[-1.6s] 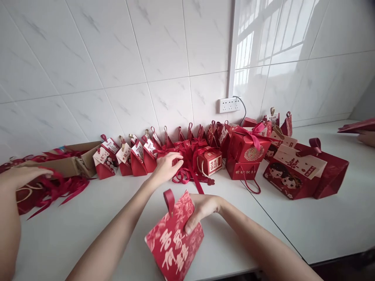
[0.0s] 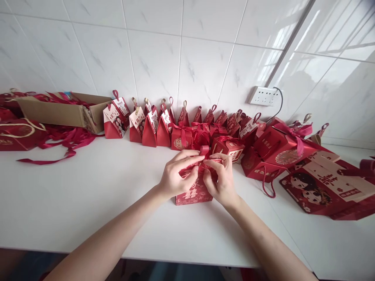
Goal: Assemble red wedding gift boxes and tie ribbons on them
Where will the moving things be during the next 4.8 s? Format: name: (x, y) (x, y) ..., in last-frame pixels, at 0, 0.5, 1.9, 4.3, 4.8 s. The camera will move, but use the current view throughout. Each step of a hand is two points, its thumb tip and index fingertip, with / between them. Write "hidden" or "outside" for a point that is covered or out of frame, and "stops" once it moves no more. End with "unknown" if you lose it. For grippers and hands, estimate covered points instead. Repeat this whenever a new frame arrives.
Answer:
red floral gift box with ribbon loop: (194, 184) (197, 185) (198, 187) (207, 162) (204, 163)
left hand: (195, 165)/(207, 158) (197, 164)/(207, 159) (200, 164)/(198, 156) (207, 181)/(201, 152) (202, 182)/(200, 156)
right hand: (208, 169)/(203, 163) (209, 167)/(208, 164) (208, 167)/(210, 167) unknown

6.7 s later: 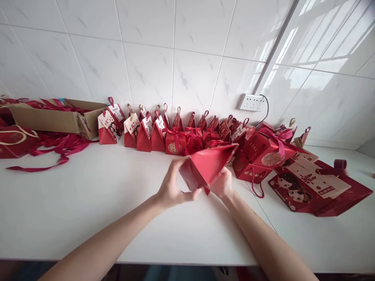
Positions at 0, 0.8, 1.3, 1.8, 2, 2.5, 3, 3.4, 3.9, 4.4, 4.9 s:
red floral gift box with ribbon loop: (206, 167) (195, 166) (198, 160) (208, 170) (203, 163) (206, 159) (212, 172) (215, 174) (215, 173) (216, 177) (206, 166)
left hand: (200, 189)/(192, 158) (177, 155)/(182, 162) (181, 155)/(179, 162) (186, 162)/(182, 164) (184, 157)/(182, 154) (199, 183)/(189, 154) (197, 190)/(188, 159) (196, 192)/(194, 171) (197, 193)/(192, 170) (196, 192)/(194, 169) (196, 191)/(185, 161)
right hand: (211, 164)/(207, 168) (215, 155)/(212, 168) (221, 154)/(220, 172) unknown

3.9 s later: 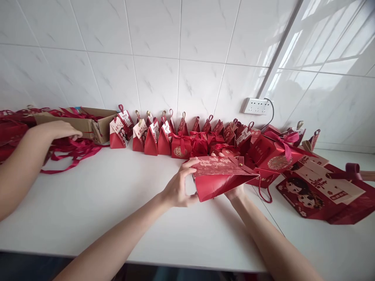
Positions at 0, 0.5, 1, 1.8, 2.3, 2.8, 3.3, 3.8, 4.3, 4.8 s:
red floral gift box with ribbon loop: (220, 176) (222, 179) (211, 169) (201, 156) (197, 160) (196, 159) (204, 162) (212, 175) (197, 168) (212, 169)
left hand: (203, 195)/(198, 173) (202, 194)/(200, 171) (202, 193)/(191, 163) (181, 157)/(182, 156) (175, 154)/(177, 160) (179, 157)/(179, 163) (197, 180)/(187, 154) (200, 187)/(191, 161) (180, 157)/(192, 169) (197, 183)/(195, 160)

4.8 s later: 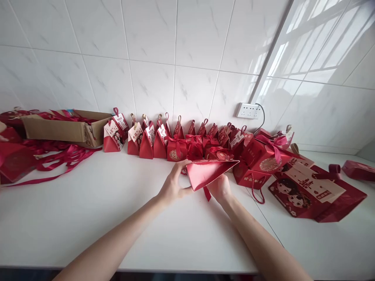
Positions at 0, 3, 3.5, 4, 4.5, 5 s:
red floral gift box with ribbon loop: (208, 172) outside hidden hidden hidden hidden
right hand: (209, 171)/(206, 166) outside unknown

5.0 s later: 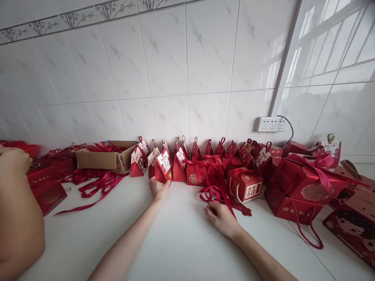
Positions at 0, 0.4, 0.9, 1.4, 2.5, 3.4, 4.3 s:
red gift box with white cartoon flap: (163, 166) (175, 194) (227, 212) (226, 220) (216, 227) (217, 227) (221, 227)
left hand: (168, 180)/(158, 176) (173, 217)/(162, 200) (211, 234)/(213, 202) (230, 194)/(225, 185) (214, 204)/(222, 192) (216, 200)/(220, 190) (217, 201)/(212, 195)
right hand: (206, 208)/(211, 217) (221, 192)/(219, 203) (240, 190)/(238, 193) (233, 196)/(234, 200) (225, 206)/(224, 209) (224, 202)/(222, 203) (225, 200)/(225, 203)

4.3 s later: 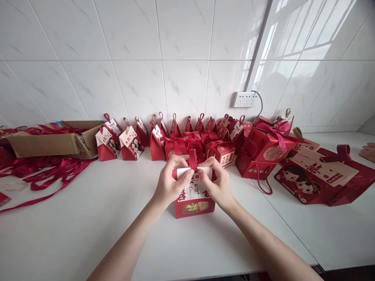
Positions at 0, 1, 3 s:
red gift box with white cartoon flap: (195, 194) (187, 180) (207, 164)
left hand: (192, 171)/(188, 167) (178, 163)/(170, 149) (185, 163)/(190, 166)
right hand: (200, 170)/(200, 173) (193, 173)/(193, 166) (213, 160)/(216, 168)

